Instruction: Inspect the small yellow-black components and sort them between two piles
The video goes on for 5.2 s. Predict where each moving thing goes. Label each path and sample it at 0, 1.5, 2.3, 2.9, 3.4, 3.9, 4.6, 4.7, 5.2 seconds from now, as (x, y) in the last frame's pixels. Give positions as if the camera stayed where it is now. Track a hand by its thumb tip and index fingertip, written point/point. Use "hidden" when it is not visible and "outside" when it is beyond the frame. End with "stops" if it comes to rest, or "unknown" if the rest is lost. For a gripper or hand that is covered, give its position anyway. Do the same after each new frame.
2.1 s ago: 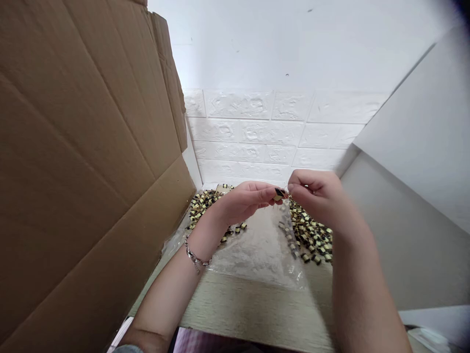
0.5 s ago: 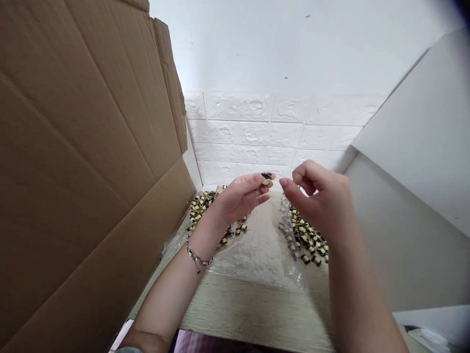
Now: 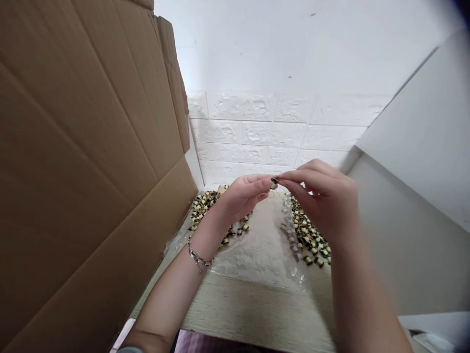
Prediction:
small yellow-black component: (274, 183) (276, 175) (266, 170) stops
left hand: (275, 180)/(283, 181) (276, 181)/(278, 172) (272, 175)/(269, 166) (274, 179)/(272, 168) stops
right hand: (288, 180)/(279, 183) (293, 178)/(286, 181) (284, 168)/(277, 175) (281, 168)/(275, 173) (280, 169)/(275, 172) (280, 170)/(275, 173) (279, 172)/(276, 179) (280, 171)/(276, 177) (292, 165)/(288, 167)

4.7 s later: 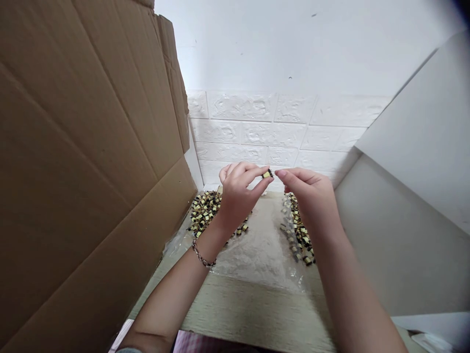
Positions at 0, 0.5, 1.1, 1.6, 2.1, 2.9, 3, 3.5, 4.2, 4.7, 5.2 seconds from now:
right hand: (280, 172)/(276, 178) (292, 166)/(288, 168) (289, 166)/(287, 171) (285, 172)/(286, 180) (289, 170)/(289, 178) (277, 172)/(274, 174) (277, 172)/(274, 175) (280, 173)/(283, 186) (279, 171)/(280, 179) (282, 168)/(282, 175) (283, 167)/(281, 169)

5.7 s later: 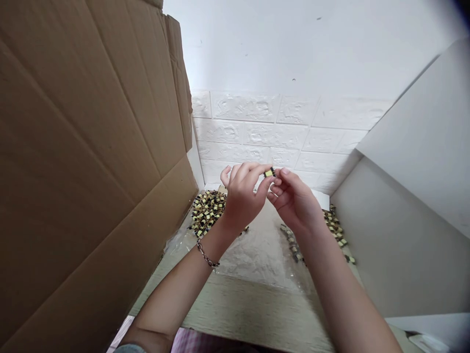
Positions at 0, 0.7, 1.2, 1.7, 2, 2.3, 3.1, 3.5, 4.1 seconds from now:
left hand: (273, 176)/(271, 170) (272, 177)/(272, 170) (276, 180)/(275, 173) (277, 181)/(275, 175) (275, 180)/(273, 175) (269, 182)/(269, 178) (261, 188)/(257, 189) (258, 187)/(255, 189) (272, 177)/(275, 175)
right hand: (283, 169)/(278, 171) (280, 170)/(279, 175) (285, 171)/(285, 184) (284, 171)/(283, 182) (284, 171)/(281, 181) (277, 175)/(277, 182) (264, 184)/(265, 189) (261, 187)/(261, 190) (292, 181)/(292, 178)

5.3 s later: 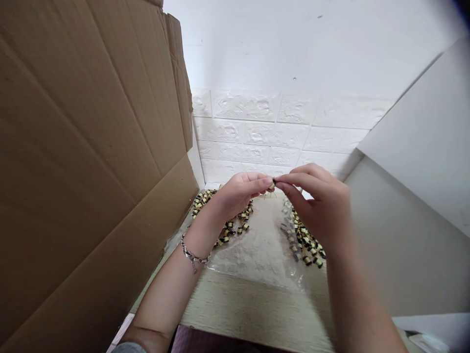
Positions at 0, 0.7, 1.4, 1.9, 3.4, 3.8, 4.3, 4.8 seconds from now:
small yellow-black component: (272, 185) (266, 174) (270, 174) (268, 173) (275, 192) (276, 195) (273, 193) (267, 178)
left hand: (276, 181)/(274, 191) (268, 178)/(269, 173) (265, 181)/(274, 173) (268, 179)/(270, 171) (275, 188)/(278, 198) (277, 192)/(280, 201) (274, 190)/(278, 198) (266, 174)/(273, 178)
right hand: (282, 184)/(277, 185) (281, 171)/(273, 185) (271, 182)/(269, 193) (277, 184)/(280, 195) (288, 187)/(291, 197) (286, 190)/(288, 199) (282, 190)/(285, 200) (292, 187)/(296, 198)

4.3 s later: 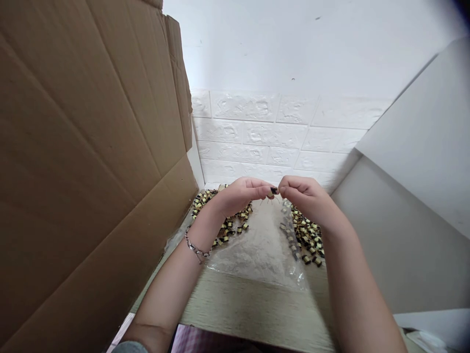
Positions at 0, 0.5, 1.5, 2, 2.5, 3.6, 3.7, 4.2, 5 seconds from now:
small yellow-black component: (272, 192) (266, 178) (272, 183) (272, 185) (269, 172) (277, 179) (277, 179) hidden hidden
left hand: (273, 189)/(277, 197) (265, 173)/(272, 178) (274, 180)/(275, 186) (274, 181)/(274, 190) (273, 176)/(271, 169) (283, 186)/(278, 169) (286, 187)/(278, 168) (226, 194)/(227, 197) (228, 210)/(227, 208)
right hand: (281, 190)/(284, 199) (291, 187)/(295, 197) (283, 182)/(275, 182) (282, 182)/(276, 184) (282, 180)/(283, 174) (280, 181)/(275, 176) (281, 181)/(275, 176) (313, 197)/(318, 204) (314, 202)/(323, 209)

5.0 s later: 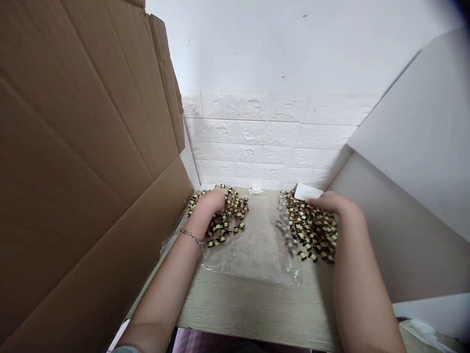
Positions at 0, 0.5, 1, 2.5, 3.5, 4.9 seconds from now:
left hand: (223, 211)/(222, 209) (220, 200)/(223, 204) (243, 182)/(243, 188) (254, 170)/(253, 172) (262, 182)/(257, 171) (261, 178)/(259, 171)
right hand: (308, 199)/(317, 206) (294, 194)/(300, 201) (266, 183)/(262, 167) (263, 183)/(260, 186) (271, 178)/(268, 181) (271, 179)/(269, 181)

